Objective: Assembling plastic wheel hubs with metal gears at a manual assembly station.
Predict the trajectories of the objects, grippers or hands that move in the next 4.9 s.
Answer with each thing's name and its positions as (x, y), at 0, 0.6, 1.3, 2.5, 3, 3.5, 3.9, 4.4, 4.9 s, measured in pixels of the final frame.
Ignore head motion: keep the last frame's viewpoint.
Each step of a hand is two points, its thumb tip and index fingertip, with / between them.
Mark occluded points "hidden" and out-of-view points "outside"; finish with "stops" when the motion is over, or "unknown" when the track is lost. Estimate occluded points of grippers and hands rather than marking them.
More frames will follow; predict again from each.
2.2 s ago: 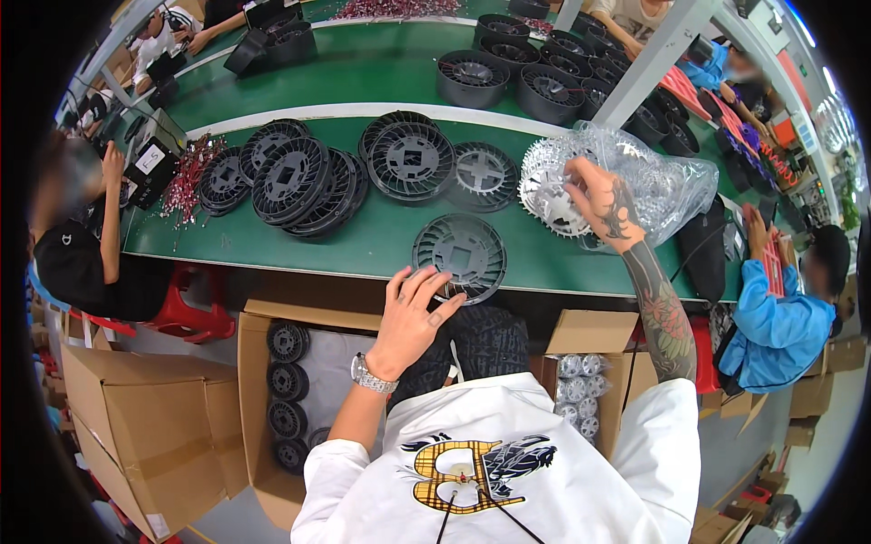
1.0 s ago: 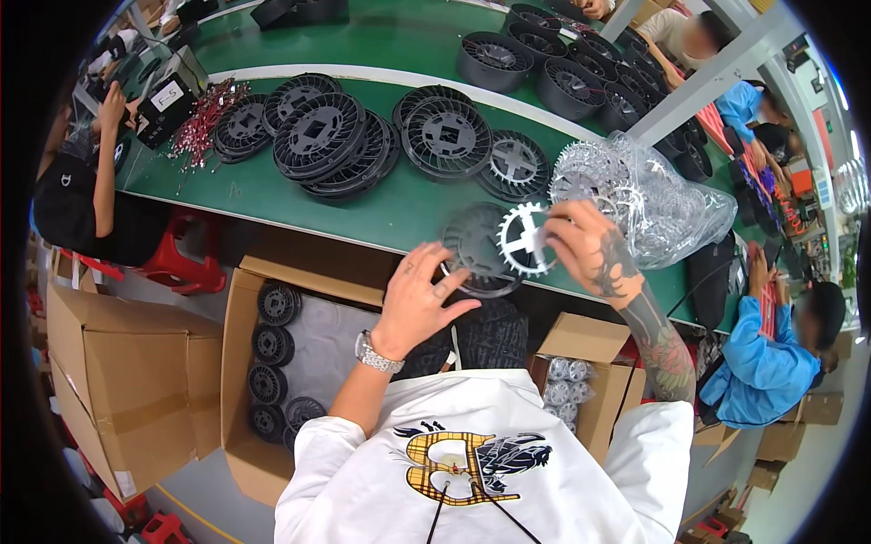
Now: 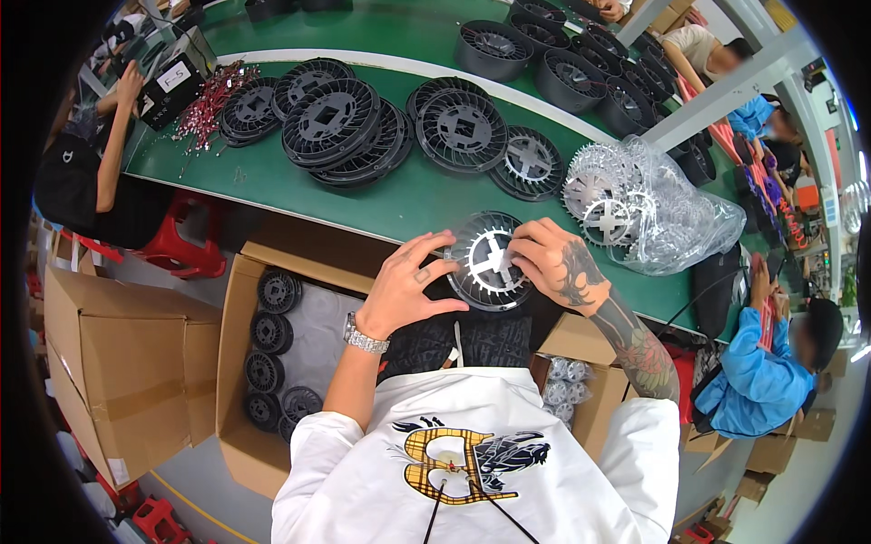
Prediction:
black plastic wheel hub: (491, 261) (490, 263) (491, 263) (525, 159) (513, 152) stops
black plastic wheel hub: (463, 131) (463, 131) (463, 131) (457, 213) (464, 216) stops
silver metal gear: (495, 260) (498, 260) (494, 260) (528, 158) (517, 150) stops
left hand: (466, 306)/(457, 267) (468, 307)/(458, 267) (469, 306)/(455, 268) (440, 263)/(451, 246) (445, 266)/(457, 250) (450, 267)/(456, 251) (461, 271)/(457, 250) (455, 270)/(454, 252) (447, 270)/(454, 253)
right hand: (520, 263)/(515, 252) (524, 264)/(520, 253) (516, 276)/(509, 257) (530, 194)/(527, 127) (516, 192)/(515, 130) (587, 180)/(584, 170) (615, 193)/(619, 182) (565, 272)/(559, 254) (557, 274)/(567, 268)

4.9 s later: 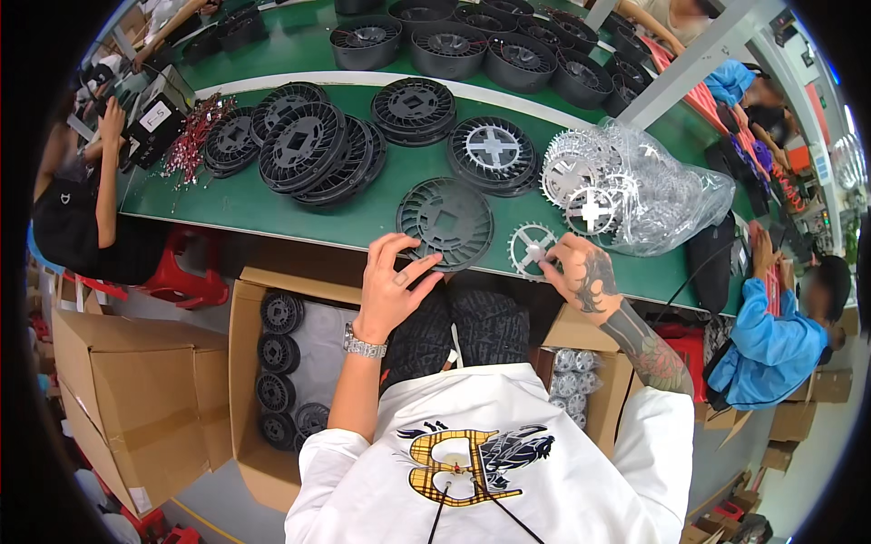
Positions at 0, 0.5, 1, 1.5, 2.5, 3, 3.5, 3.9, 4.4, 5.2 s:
black plastic wheel hub: (445, 223) (457, 250) (458, 254) (456, 253) (458, 254) (457, 259) (455, 254) (489, 147) (479, 141) (487, 142)
silver metal gear: (533, 250) (504, 254) (467, 251) (465, 250) (465, 250) (464, 255) (460, 250) (494, 143) (486, 139) hidden
left hand: (433, 275)/(437, 256) (441, 294)/(430, 266) (441, 297)/(429, 268) (440, 298)/(428, 268) (437, 296)/(423, 268) (437, 296)/(423, 267) (404, 237)/(401, 220) (413, 233)/(414, 223) stops
right hand: (544, 266)/(553, 259) (526, 258)/(526, 246) (489, 250)/(484, 238) (487, 250)/(482, 240) (485, 251)/(480, 238) (475, 289)/(452, 230) (474, 298)/(434, 234) (482, 185)/(482, 118) (467, 176)/(473, 108) (408, 124)/(424, 103)

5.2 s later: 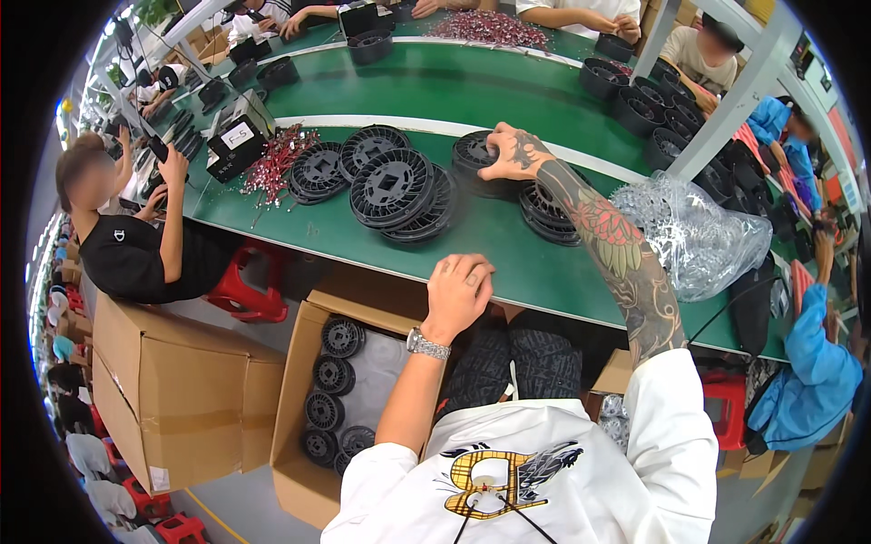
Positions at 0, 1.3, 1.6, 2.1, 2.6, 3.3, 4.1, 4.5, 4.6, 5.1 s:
black plastic wheel hub: (482, 154) (544, 286) (549, 291) (550, 290) (552, 293) stops
silver metal gear: (638, 261) (638, 261) (643, 263) (634, 265) (561, 292) stops
left hand: (485, 275)/(489, 271) (512, 325)/(514, 288) (525, 334)/(529, 302) (522, 332)/(525, 310) (527, 334)/(532, 313) stops
right hand: (483, 174)/(497, 154) (577, 325)/(566, 315) (637, 275)/(647, 273) (639, 279)/(646, 271) (581, 304)/(584, 293) (577, 301)/(581, 292) (578, 301)/(581, 292) (575, 302)/(578, 291) (578, 302)/(581, 290) (581, 305)/(582, 294)

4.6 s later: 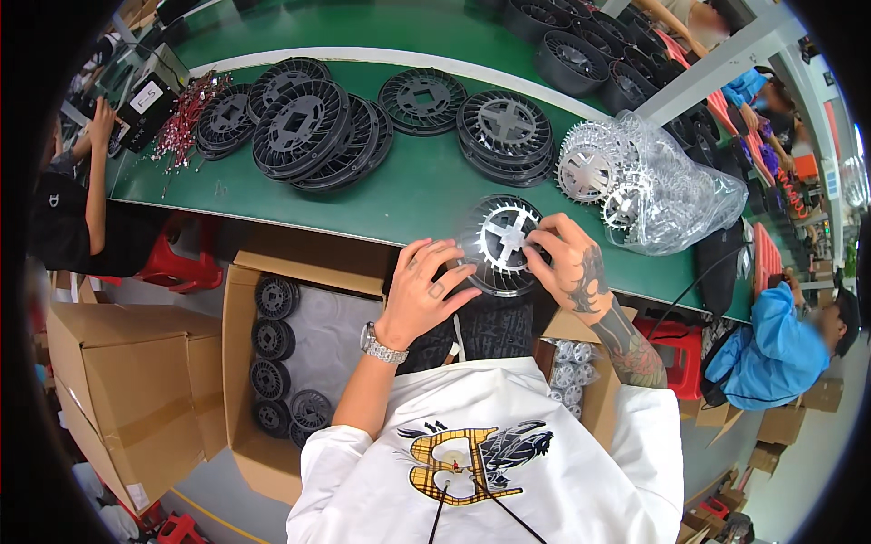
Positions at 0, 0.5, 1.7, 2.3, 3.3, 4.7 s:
black plastic wheel hub: (502, 245) (505, 245) (500, 247) (496, 245) (500, 120) hidden
silver metal gear: (509, 239) (512, 244) (503, 243) (499, 245) (505, 117) hidden
right hand: (529, 252)/(533, 240) (533, 256)/(534, 243) (521, 258)/(518, 240) (489, 305)/(486, 218) (486, 153)/(506, 90) (500, 111)/(513, 124)

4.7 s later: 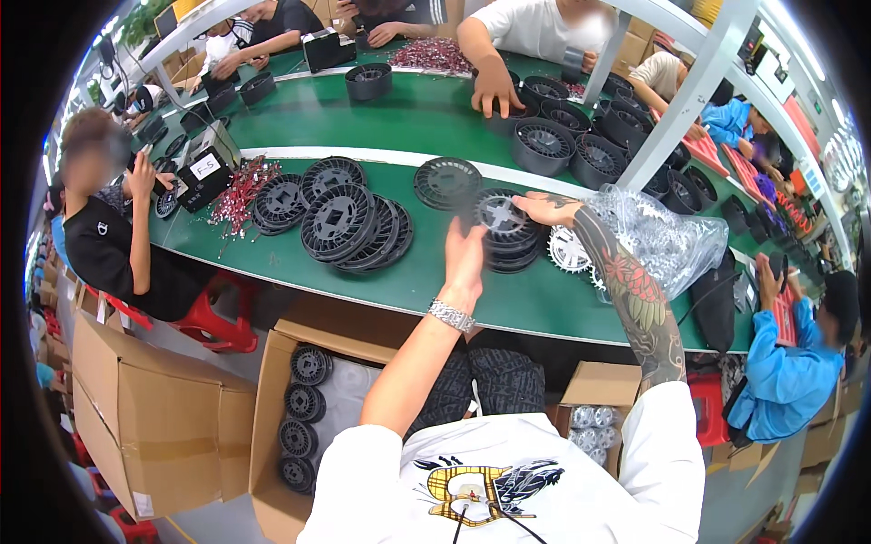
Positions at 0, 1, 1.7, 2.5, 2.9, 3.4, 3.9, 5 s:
stack of black hubs with gears: (505, 228) (492, 248) (486, 247) (498, 120) outside outside outside outside
left hand: (475, 226)/(468, 214) (457, 233)/(447, 224) (448, 232)/(434, 221) (439, 76)/(438, 84) outside outside outside outside
right hand: (508, 201)/(521, 210) (525, 220)/(520, 223) (524, 223)/(512, 214) (548, 99)/(523, 98) outside outside outside outside

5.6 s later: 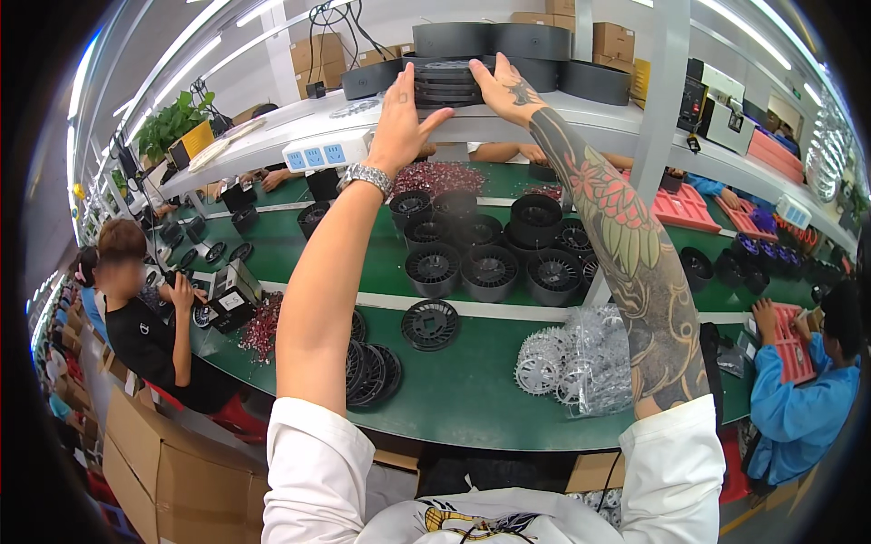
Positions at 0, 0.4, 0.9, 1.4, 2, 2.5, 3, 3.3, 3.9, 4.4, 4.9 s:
black plastic wheel hub: (430, 324) (435, 315) (449, 361) (431, 404) (440, 413) (466, 424) (468, 432) (469, 433) (469, 432) (467, 430) (461, 381)
left hand: (450, 110)/(408, 65) (444, 321)/(444, 300) (461, 391)/(459, 371) (441, 439)/(433, 418) (434, 450)/(432, 436) (456, 459)/(443, 437) (455, 463)/(440, 434) (455, 463)/(440, 434) (456, 461)/(441, 434) (419, 435)/(401, 417) (352, 396)/(344, 386)
right hand: (469, 62)/(505, 56) (505, 223)/(499, 204) (537, 364)/(528, 353) (520, 421)/(515, 412) (520, 408)/(521, 403) (492, 423)/(482, 418) (490, 425)/(482, 418) (487, 429)/(482, 422) (488, 431)/(484, 425) (477, 467)/(454, 427) (481, 391)/(474, 355)

